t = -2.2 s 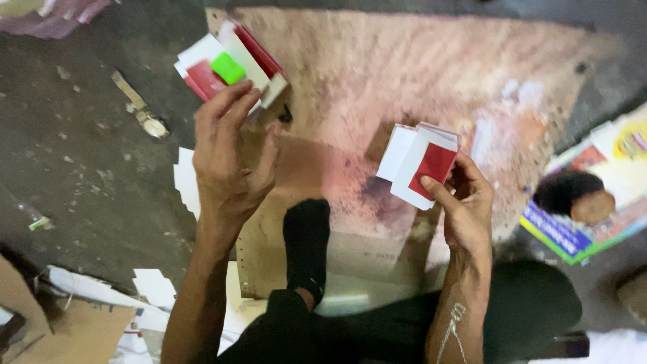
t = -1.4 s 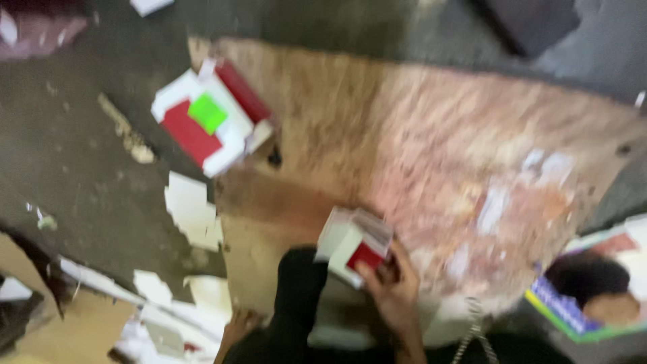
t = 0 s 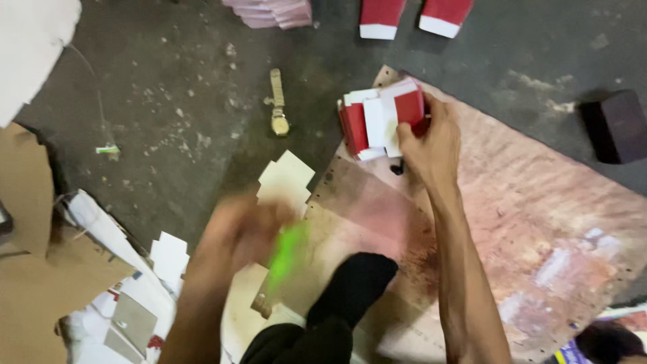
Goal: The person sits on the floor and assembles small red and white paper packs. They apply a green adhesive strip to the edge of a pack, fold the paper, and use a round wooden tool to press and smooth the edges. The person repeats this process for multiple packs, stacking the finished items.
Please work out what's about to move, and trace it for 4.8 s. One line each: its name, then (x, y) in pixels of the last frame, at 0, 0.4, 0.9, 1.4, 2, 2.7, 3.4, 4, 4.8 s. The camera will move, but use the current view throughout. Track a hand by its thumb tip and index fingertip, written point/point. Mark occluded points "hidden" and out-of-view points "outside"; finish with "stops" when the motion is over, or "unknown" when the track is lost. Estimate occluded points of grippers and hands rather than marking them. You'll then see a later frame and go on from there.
bundle of red and white paper pack blanks: (392, 118) (360, 171) stops
small bright green container: (286, 253) (254, 335) (390, 252) (389, 279) (383, 282) (410, 276) (409, 316) (415, 321) (424, 328)
left hand: (294, 209)/(304, 181) (253, 356)/(259, 341) (354, 319)/(353, 257) (363, 274)/(383, 270) (380, 287)/(392, 283) (394, 263)/(409, 274) (398, 240)/(474, 256) (396, 243)/(486, 273) (422, 294)/(474, 297)
right hand: (401, 116)/(419, 82) (417, 231)/(439, 210) (389, 278)/(400, 257) (381, 310)/(393, 300) (372, 318)/(380, 306) (398, 331)/(434, 309) (418, 329)/(416, 336) (425, 335)/(423, 337) (417, 329)/(439, 340)

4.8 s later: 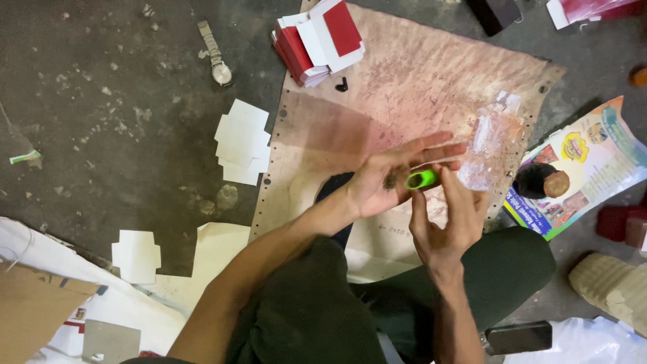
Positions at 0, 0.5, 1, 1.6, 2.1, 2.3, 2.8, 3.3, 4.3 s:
small bright green container: (422, 179) (430, 180) (410, 185) hidden hidden hidden (328, 148) stops
left hand: (412, 149)/(448, 143) (414, 172)/(423, 158) (405, 179)/(411, 171) (275, 98)/(325, 75) (320, 109)/(357, 82) (339, 125)/(359, 96) (374, 134)/(394, 115) (379, 133)/(398, 118) (302, 130)/(332, 112)
right hand: (416, 189)/(437, 172) (463, 190)/(482, 164) (405, 183)/(426, 150) (325, 156)/(326, 134) (330, 166)/(336, 136) (343, 176)/(338, 157) (371, 183)/(373, 169) (364, 185)/(364, 172) (396, 168)/(390, 159)

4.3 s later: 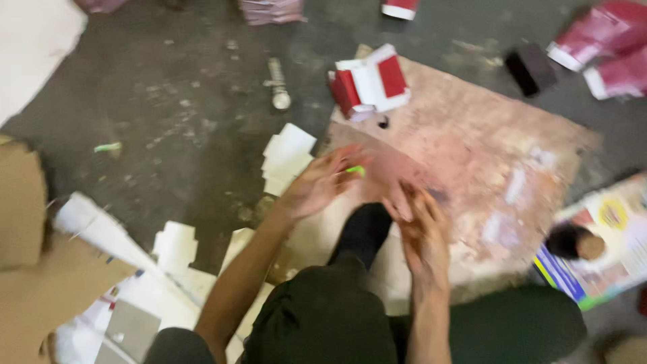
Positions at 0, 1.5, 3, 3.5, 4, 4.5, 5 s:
left hand: (339, 158)/(364, 149) (380, 254)/(397, 242) (388, 244)/(411, 235) (382, 247)/(396, 250) (373, 264)/(396, 265) (386, 267)/(394, 246) (393, 244)/(394, 240)
right hand: (417, 203)/(412, 194) (394, 257)/(386, 247) (409, 244)/(402, 232) (397, 259)/(392, 254) (387, 264)/(384, 257) (407, 345)/(442, 344) (437, 358)/(420, 352)

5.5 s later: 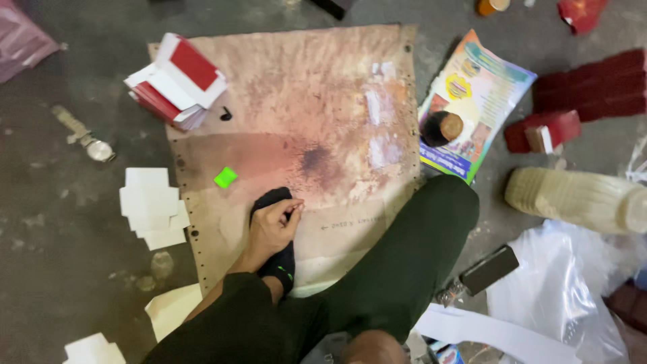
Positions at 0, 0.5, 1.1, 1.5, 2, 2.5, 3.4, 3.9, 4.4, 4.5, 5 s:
bundle of red and white paper pack blanks: (187, 73) (187, 73) (187, 73) (187, 73) (187, 73) (187, 73) (187, 73) (187, 73) (219, 91) (218, 88) (258, 72)
small bright green container: (225, 177) (225, 177) (225, 177) (225, 177) (225, 177) (225, 177) (225, 177) (225, 177) (256, 177) (212, 128) (191, 106)
left hand: (306, 214)/(306, 207) (300, 208)/(300, 202) (306, 207)/(307, 200) (301, 213)/(302, 208) (277, 137)/(271, 124) (309, 195)/(307, 181) (307, 210)/(305, 200) (169, 351)/(242, 301) (253, 171)/(238, 156) (222, 142)/(199, 123) (204, 115)/(179, 83)
right hand: (348, 322)/(342, 329) (343, 325)/(338, 324) (333, 292)/(329, 287) (314, 230)/(310, 221) (285, 46)/(286, 25) (302, 70)/(335, 37) (286, 132)/(294, 96) (269, 112)/(279, 73) (234, 83)/(241, 53) (226, 83)/(226, 55) (270, 73)/(263, 54)

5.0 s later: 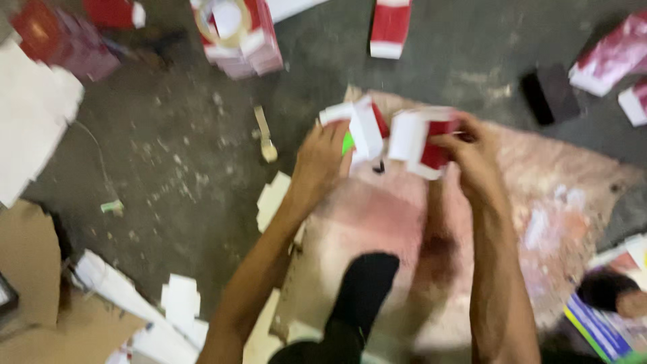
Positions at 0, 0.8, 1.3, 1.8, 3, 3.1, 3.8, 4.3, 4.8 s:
bundle of red and white paper pack blanks: (425, 141) (401, 279) (414, 262) (421, 263) (411, 261) (412, 266) (437, 273) (447, 268) (447, 268)
small bright green container: (348, 143) (359, 154) stops
left hand: (355, 155)/(350, 123) (387, 277)/(403, 263) (391, 267)/(408, 254) (401, 248)/(400, 227) (399, 275)/(398, 255) (395, 275)/(389, 257) (412, 279)/(413, 261) (433, 280)/(434, 264) (409, 287)/(434, 276)
right hand: (436, 141)/(439, 118) (395, 292)/(429, 264) (404, 268)/(442, 252) (403, 268)/(427, 254) (415, 273)/(413, 282) (416, 272)/(417, 281) (435, 284)/(448, 291) (443, 276)/(454, 274) (437, 281)/(475, 277)

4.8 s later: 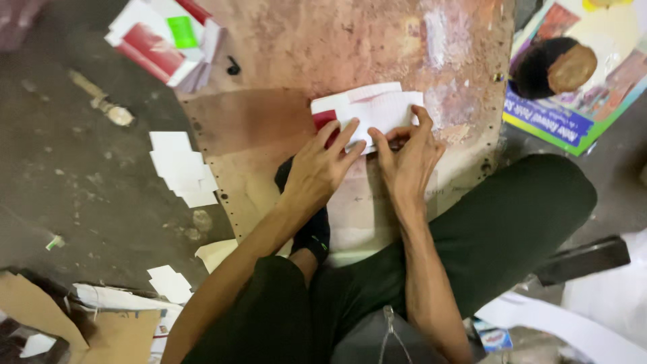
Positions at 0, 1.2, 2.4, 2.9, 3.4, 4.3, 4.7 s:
bundle of red and white paper pack blanks: (368, 118) (357, 111) (354, 121) (364, 126) (352, 133) (347, 126) (361, 126)
round black tool with wooden handle: (553, 68) (553, 68) (553, 68) (542, 76) (546, 85) (347, 146) (375, 148)
left hand: (344, 159)/(360, 135) (348, 160)/(363, 136) (351, 147)/(358, 110) (355, 156)/(355, 130) (356, 160)/(355, 140) (348, 154)/(334, 95) (344, 162)/(330, 103)
right hand: (370, 137)/(411, 111) (379, 138)/(407, 111) (369, 123)/(402, 95) (504, 92)/(540, 74) (541, 91)/(573, 77) (354, 153)/(370, 122) (366, 135)/(384, 107)

